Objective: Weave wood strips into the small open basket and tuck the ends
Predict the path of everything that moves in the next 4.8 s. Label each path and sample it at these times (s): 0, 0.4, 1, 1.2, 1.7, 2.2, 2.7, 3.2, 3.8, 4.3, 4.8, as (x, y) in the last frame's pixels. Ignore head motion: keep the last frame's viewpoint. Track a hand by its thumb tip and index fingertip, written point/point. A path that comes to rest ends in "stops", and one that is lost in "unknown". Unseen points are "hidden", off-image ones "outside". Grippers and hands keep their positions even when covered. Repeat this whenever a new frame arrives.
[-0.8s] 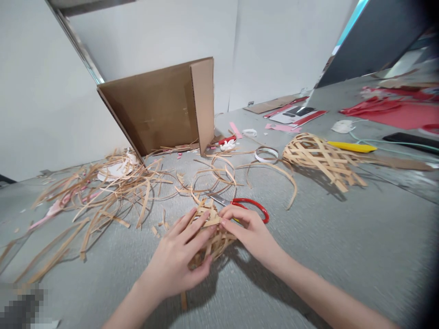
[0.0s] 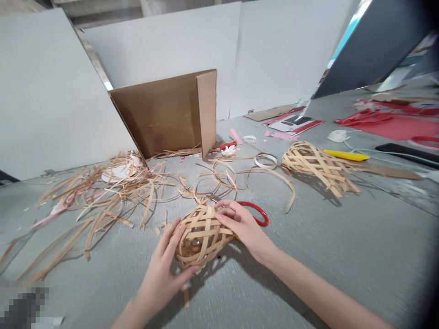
small woven wood-strip basket: (204, 235) (174, 252) (175, 269) (174, 271) (173, 272) (174, 273) (173, 272) (175, 274) (173, 276) (172, 273) (172, 269)
left hand: (190, 258)/(185, 224) (161, 272)/(149, 243) (156, 285)/(154, 253) (155, 288)/(153, 257) (153, 286)/(154, 258) (157, 295)/(163, 270) (156, 289)/(156, 262) (157, 292)/(157, 256) (154, 286)/(157, 258) (158, 296)/(155, 257) (153, 293)/(152, 256)
right hand: (215, 212)/(215, 207) (209, 278)/(211, 250) (179, 298)/(197, 263) (176, 301)/(197, 264) (175, 307)/(195, 269) (181, 313)/(186, 281) (181, 310)/(189, 278) (183, 312)/(200, 273) (180, 319)/(196, 274) (189, 317)/(184, 286) (183, 311)/(185, 279)

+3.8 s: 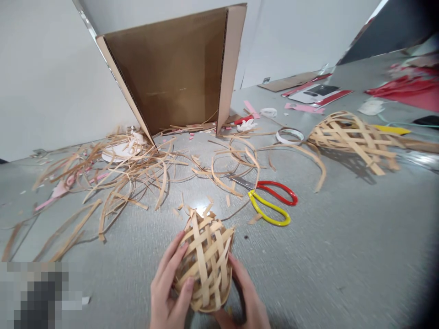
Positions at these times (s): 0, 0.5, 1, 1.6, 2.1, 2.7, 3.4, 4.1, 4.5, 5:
small woven wood-strip basket: (204, 261) (204, 259) (203, 255) (202, 259) (204, 267) (200, 269) (196, 266) stops
left hand: (187, 274)/(187, 246) (194, 284)/(187, 246) (188, 281)/(183, 245) (195, 295)/(190, 255) (198, 289)/(198, 258) (197, 290)/(201, 264) (196, 281)/(191, 247) (193, 279)/(199, 263) (187, 277)/(198, 262) (192, 279)/(198, 262)
right hand: (214, 300)/(228, 257) (223, 298)/(220, 272) (218, 293)/(220, 265) (218, 297)/(224, 266) (246, 265)/(244, 241) (224, 244)/(217, 236) (212, 239)/(216, 240) (212, 245)/(206, 240) (214, 241)/(201, 237) (211, 242)/(208, 247)

